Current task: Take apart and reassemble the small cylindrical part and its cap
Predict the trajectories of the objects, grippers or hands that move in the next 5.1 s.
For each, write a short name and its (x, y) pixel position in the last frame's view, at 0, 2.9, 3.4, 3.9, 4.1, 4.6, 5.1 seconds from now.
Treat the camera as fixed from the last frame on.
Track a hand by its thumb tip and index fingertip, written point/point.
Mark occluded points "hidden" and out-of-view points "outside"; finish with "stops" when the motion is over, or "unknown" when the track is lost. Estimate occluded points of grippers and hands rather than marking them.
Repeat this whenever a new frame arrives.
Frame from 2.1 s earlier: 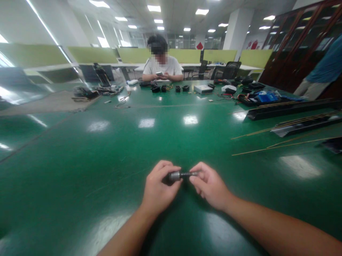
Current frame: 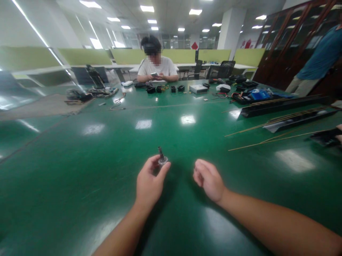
small metal cylindrical part with dark shaft: hidden hidden hidden hidden (169, 176) (175, 184) (176, 186)
right hand: (196, 161)/(198, 178) (178, 224)/(187, 214) (178, 225)/(186, 215) (177, 212)/(187, 205) (179, 198)/(185, 195) (180, 194)/(184, 190) (180, 196)/(186, 190)

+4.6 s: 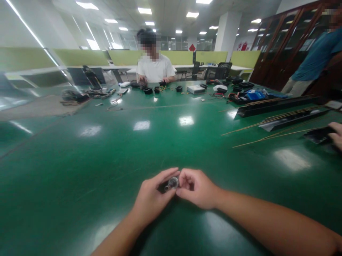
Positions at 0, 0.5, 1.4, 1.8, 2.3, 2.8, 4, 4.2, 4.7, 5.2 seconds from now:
small metal cylindrical part with dark shaft: (172, 183) (173, 185) (173, 175) (172, 176) (171, 178) (174, 179) (172, 183) stops
left hand: (175, 187)/(177, 172) (175, 189)/(175, 169) (175, 183)/(178, 171) (175, 183)/(172, 164) (172, 182)/(169, 166) (173, 183)/(174, 176) (173, 184)/(177, 179) stops
right hand: (177, 193)/(181, 189) (176, 195)/(183, 189) (177, 196)/(179, 187) (178, 196)/(178, 187) (179, 188)/(177, 174) (178, 188)/(177, 176) (178, 187)/(178, 182) stops

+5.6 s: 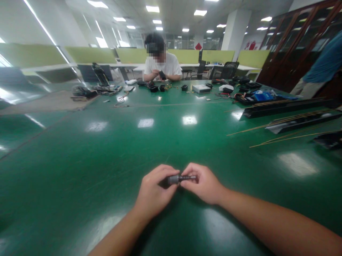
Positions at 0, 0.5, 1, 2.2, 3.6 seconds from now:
small metal cylindrical part with dark shaft: (175, 179) (174, 179) (173, 178) (171, 177) (159, 160)
left hand: (176, 180)/(180, 175) (176, 180)/(179, 174) (175, 179)/(178, 174) (173, 179)/(176, 173) (166, 164)/(158, 157)
right hand: (181, 185)/(184, 179) (182, 183)/(184, 179) (181, 182)/(184, 180) (182, 182)/(185, 178) (183, 176)/(187, 177)

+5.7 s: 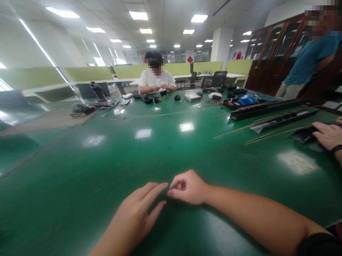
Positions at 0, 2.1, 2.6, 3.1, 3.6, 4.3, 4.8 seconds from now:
small metal cylindrical part with dark shaft: hidden hidden hidden (122, 180) (167, 182) (170, 182) (168, 175)
right hand: (167, 196)/(171, 194) (168, 202)/(170, 200) (168, 203)/(170, 200) (168, 200)/(169, 197) (175, 187)/(174, 178) (174, 190)/(171, 178) (174, 189)/(171, 176)

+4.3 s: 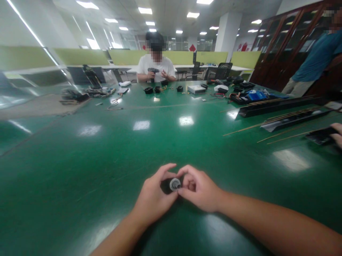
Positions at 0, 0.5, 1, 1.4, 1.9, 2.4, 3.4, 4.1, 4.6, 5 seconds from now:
small metal cylindrical part with dark shaft: (175, 185) (173, 176) stops
left hand: (177, 189)/(176, 168) (178, 183)/(172, 177) (177, 183)/(179, 172) (177, 184)/(179, 173) (176, 184)/(178, 176) (176, 184)/(178, 174) stops
right hand: (180, 193)/(177, 180) (180, 193)/(176, 177) (181, 187)/(179, 173) (182, 187)/(181, 173) (182, 186)/(181, 178) (182, 185)/(182, 178) (182, 183)/(183, 178) (182, 183)/(184, 178) stops

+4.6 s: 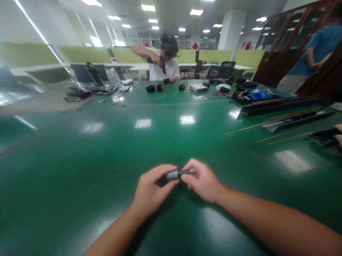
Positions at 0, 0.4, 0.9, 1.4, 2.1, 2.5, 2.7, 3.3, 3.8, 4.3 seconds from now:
small metal cylindrical part with dark shaft: (175, 175) (174, 175) (174, 175) (173, 174) (171, 173) (171, 173) (170, 173) (169, 173) (166, 169) (156, 159)
left hand: (175, 180)/(176, 170) (175, 180)/(176, 169) (175, 180)/(176, 170) (175, 180)/(175, 169) (174, 178)/(174, 167) (173, 177)/(172, 167) (173, 177)/(171, 168) (172, 177)/(171, 168) (171, 174)/(167, 165) (161, 160)/(157, 155)
right hand: (181, 178)/(184, 174) (182, 177)/(185, 174) (182, 177)/(185, 174) (182, 176)/(186, 173) (183, 173)/(186, 170) (183, 173)/(186, 171) (182, 173)/(186, 171) (182, 173)/(186, 171) (188, 161)/(189, 170) (191, 157)/(190, 173)

